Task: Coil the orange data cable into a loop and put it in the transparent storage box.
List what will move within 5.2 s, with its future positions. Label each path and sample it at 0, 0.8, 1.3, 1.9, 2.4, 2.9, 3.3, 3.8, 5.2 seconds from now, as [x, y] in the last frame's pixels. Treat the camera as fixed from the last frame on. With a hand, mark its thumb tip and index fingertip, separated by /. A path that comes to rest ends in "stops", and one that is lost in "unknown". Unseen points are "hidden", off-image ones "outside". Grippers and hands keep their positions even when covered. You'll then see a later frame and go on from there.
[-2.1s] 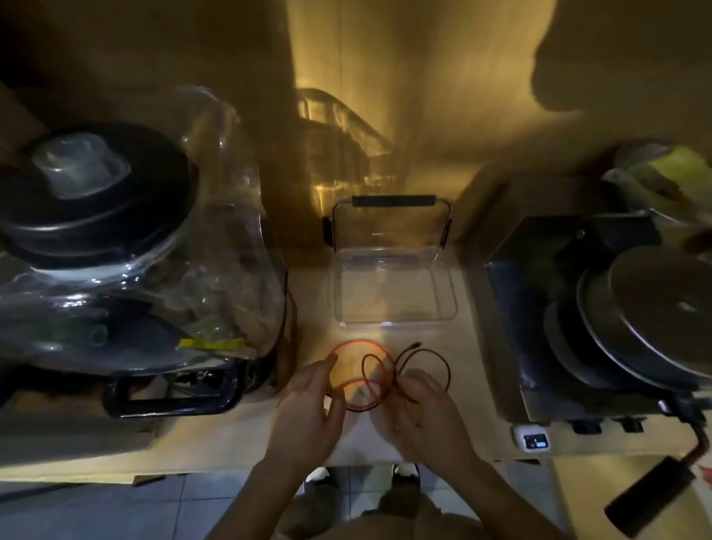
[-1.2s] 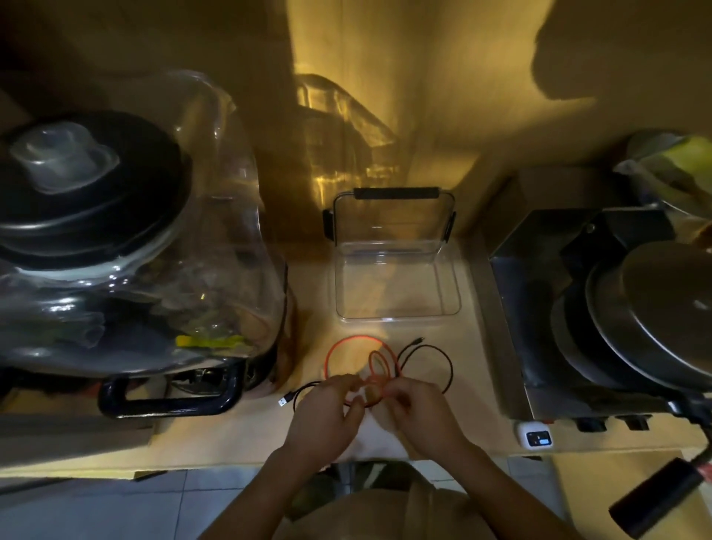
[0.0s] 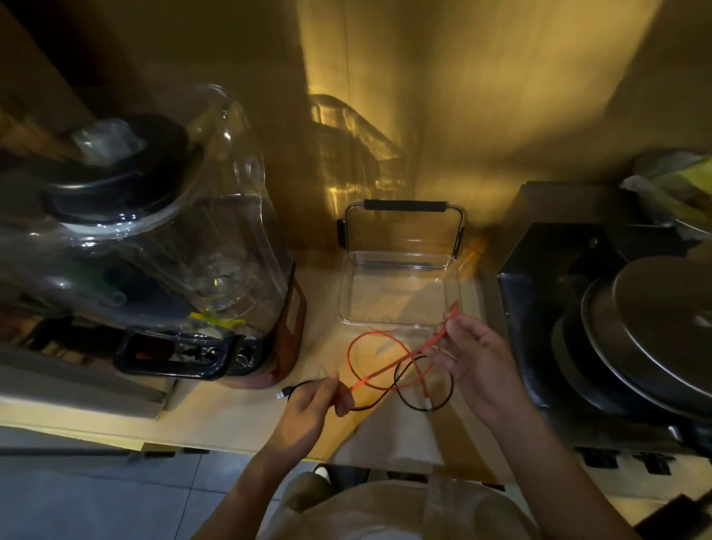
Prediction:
orange data cable: [392, 364] [390, 359] [394, 353] [376, 338] [387, 337] [378, 357] [382, 365] [381, 336] [351, 297]
left hand: [335, 369]/[354, 405] [346, 356]/[359, 358] [341, 335]/[356, 335] [291, 310]/[302, 289] [302, 302]/[315, 276] [355, 300]/[358, 268] [370, 328]/[386, 301] [329, 324]/[344, 330] [284, 300]/[280, 311]
right hand: [448, 325]/[439, 317] [443, 324]/[438, 330] [431, 346]/[430, 335] [438, 357]/[426, 357] [433, 359]/[429, 357] [411, 368]/[396, 366] [415, 364]/[393, 361] [457, 334]/[449, 328] [489, 282]/[473, 306]

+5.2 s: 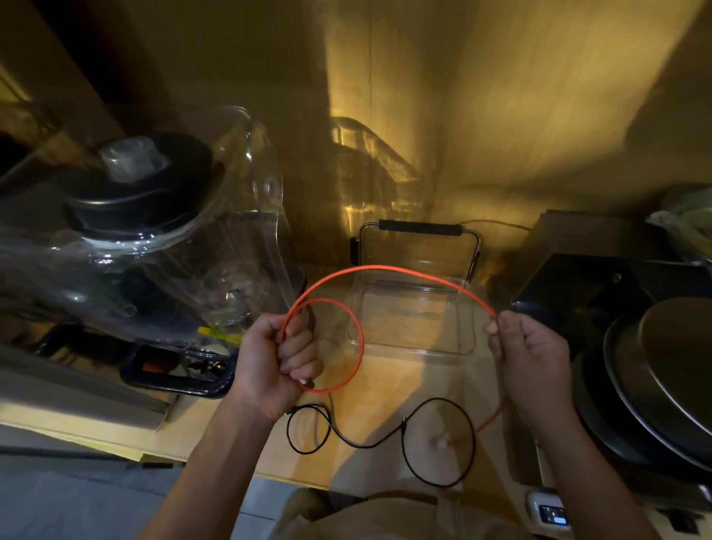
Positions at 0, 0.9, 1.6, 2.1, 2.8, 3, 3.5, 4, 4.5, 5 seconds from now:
orange data cable: [363, 323] [357, 308] [351, 341] [371, 344] [383, 367] [373, 370] [366, 355] [355, 344] [354, 339] [354, 354]
left hand: [294, 321]/[289, 333] [285, 295]/[307, 296] [336, 291]/[357, 270] [397, 357]/[406, 318] [368, 350]/[375, 387] [347, 340]/[333, 376] [321, 325]/[313, 349] [293, 322]/[296, 345] [294, 315]/[300, 337] [321, 323]/[332, 326]
right hand: [506, 315]/[489, 340] [477, 345]/[473, 342] [420, 390]/[412, 393] [402, 386]/[398, 391] [442, 368]/[449, 356] [451, 352]/[452, 342] [469, 337]/[463, 323] [472, 342]/[468, 329] [464, 362]/[458, 350] [420, 403]/[404, 394]

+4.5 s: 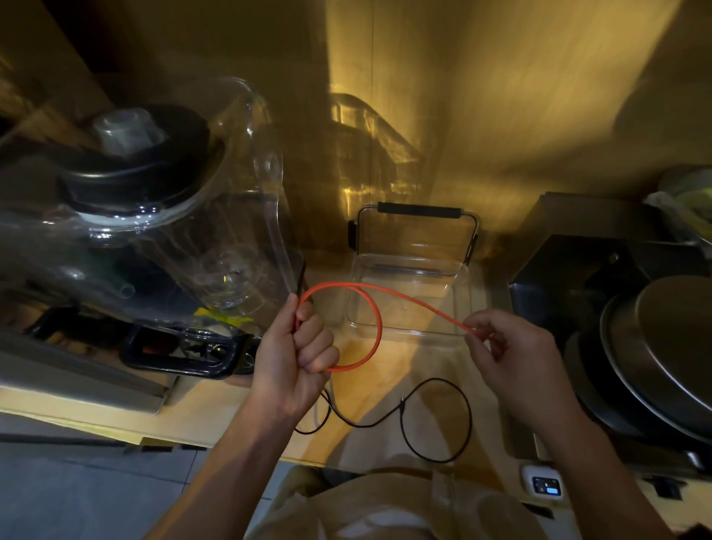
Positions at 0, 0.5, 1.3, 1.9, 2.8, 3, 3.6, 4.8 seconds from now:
orange data cable: [358, 318] [358, 333] [372, 349] [402, 376] [407, 372] [412, 369] [415, 352] [429, 326]
left hand: [297, 295]/[304, 316] [324, 303]/[336, 305] [375, 321]/[386, 309] [415, 359]/[422, 369] [376, 321]/[387, 349] [374, 320]/[400, 344] [378, 330]/[404, 328] [392, 315]/[409, 330]
right hand: [466, 340]/[461, 328] [423, 380]/[407, 372] [394, 413]/[393, 403] [415, 357]/[408, 320] [432, 367]/[422, 366] [435, 365]/[426, 364] [455, 336]/[427, 340] [461, 323]/[457, 313]

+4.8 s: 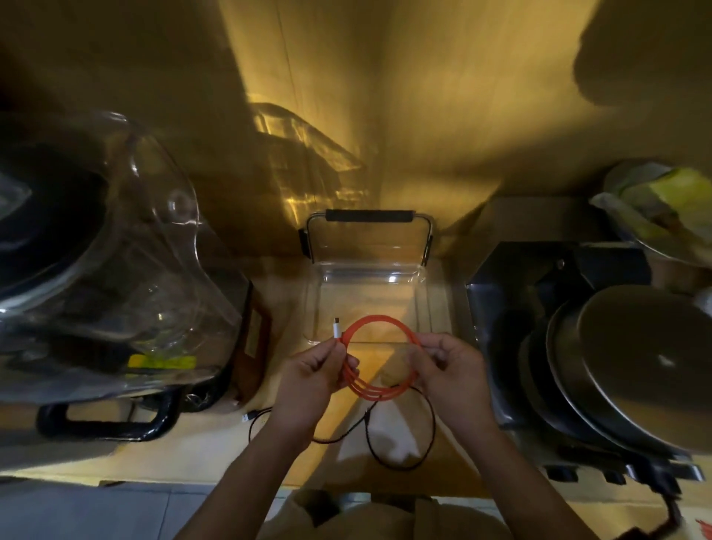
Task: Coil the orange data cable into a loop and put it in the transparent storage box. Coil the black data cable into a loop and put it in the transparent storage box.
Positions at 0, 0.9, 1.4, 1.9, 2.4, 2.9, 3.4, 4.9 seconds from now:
orange data cable: [378, 356] [350, 311] [351, 289] [351, 289] [340, 292] [341, 295] [340, 291] [333, 311]
left hand: [340, 347]/[358, 362] [322, 312]/[330, 325] [331, 289]/[329, 291] [336, 293]/[345, 293] [336, 294]/[340, 292] [338, 297]/[339, 298] [342, 296]/[343, 299] [305, 411]/[311, 412]
right hand: [410, 349]/[406, 340] [387, 308]/[376, 293] [385, 287]/[378, 284] [373, 291]/[364, 282] [359, 301]/[348, 294] [363, 307]/[348, 299] [367, 304]/[353, 295] [379, 407]/[370, 414]

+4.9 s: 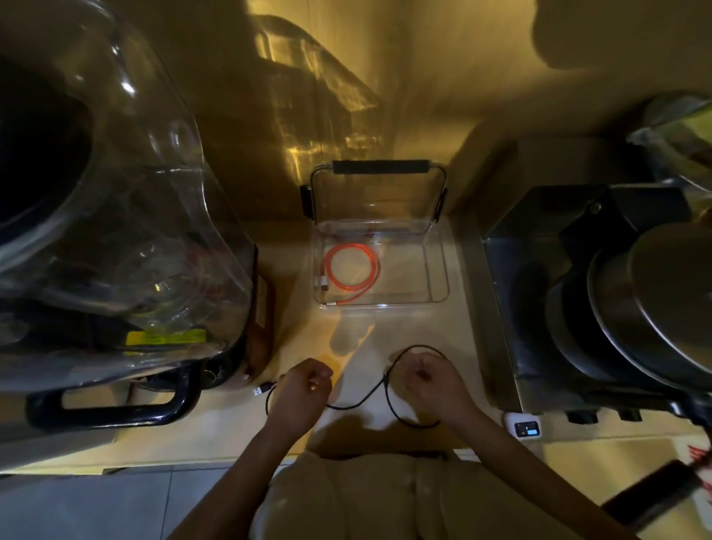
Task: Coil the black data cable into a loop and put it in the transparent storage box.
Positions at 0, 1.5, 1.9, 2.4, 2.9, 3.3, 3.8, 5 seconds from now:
black data cable: [367, 395] [380, 348] [396, 328] [403, 375] [394, 366] [399, 380] [407, 402] [366, 281]
left hand: [326, 379]/[332, 379] [356, 360]/[365, 363] [374, 354]/[376, 355] [401, 420]/[406, 423] [381, 383]/[384, 379] [369, 356]/[376, 337] [412, 333]/[414, 359] [300, 262]/[302, 273]
right hand: [403, 368]/[396, 376] [435, 372]/[427, 370] [438, 346]/[423, 342] [438, 327]/[424, 326] [461, 321]/[440, 334] [453, 323]/[457, 362] [425, 318]/[422, 351] [452, 365]/[451, 372]

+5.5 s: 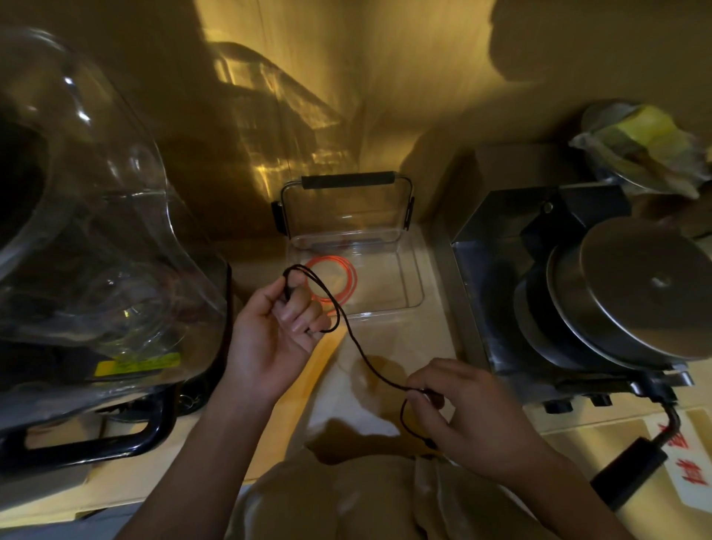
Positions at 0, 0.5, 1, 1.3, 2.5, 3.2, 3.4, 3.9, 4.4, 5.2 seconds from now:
black data cable: [343, 321] [352, 364] [390, 378] [399, 379] [341, 319] [347, 349] [349, 358] [361, 371] [389, 370] [383, 376]
left hand: [289, 278]/[301, 282] [336, 305]/[365, 318] [384, 355]/[396, 384] [378, 353]/[369, 390] [284, 300]/[286, 319] [319, 300]/[340, 302] [352, 317]/[374, 314] [386, 361]/[388, 374] [390, 365]/[396, 392] [371, 331]/[350, 364]
right hand: [411, 394]/[411, 400] [388, 386]/[391, 399] [394, 370]/[402, 376] [404, 358]/[419, 362] [432, 363]/[432, 361] [405, 396]/[401, 394] [397, 402]/[389, 398] [394, 401]/[399, 387] [425, 351]/[430, 350] [409, 343]/[411, 355]

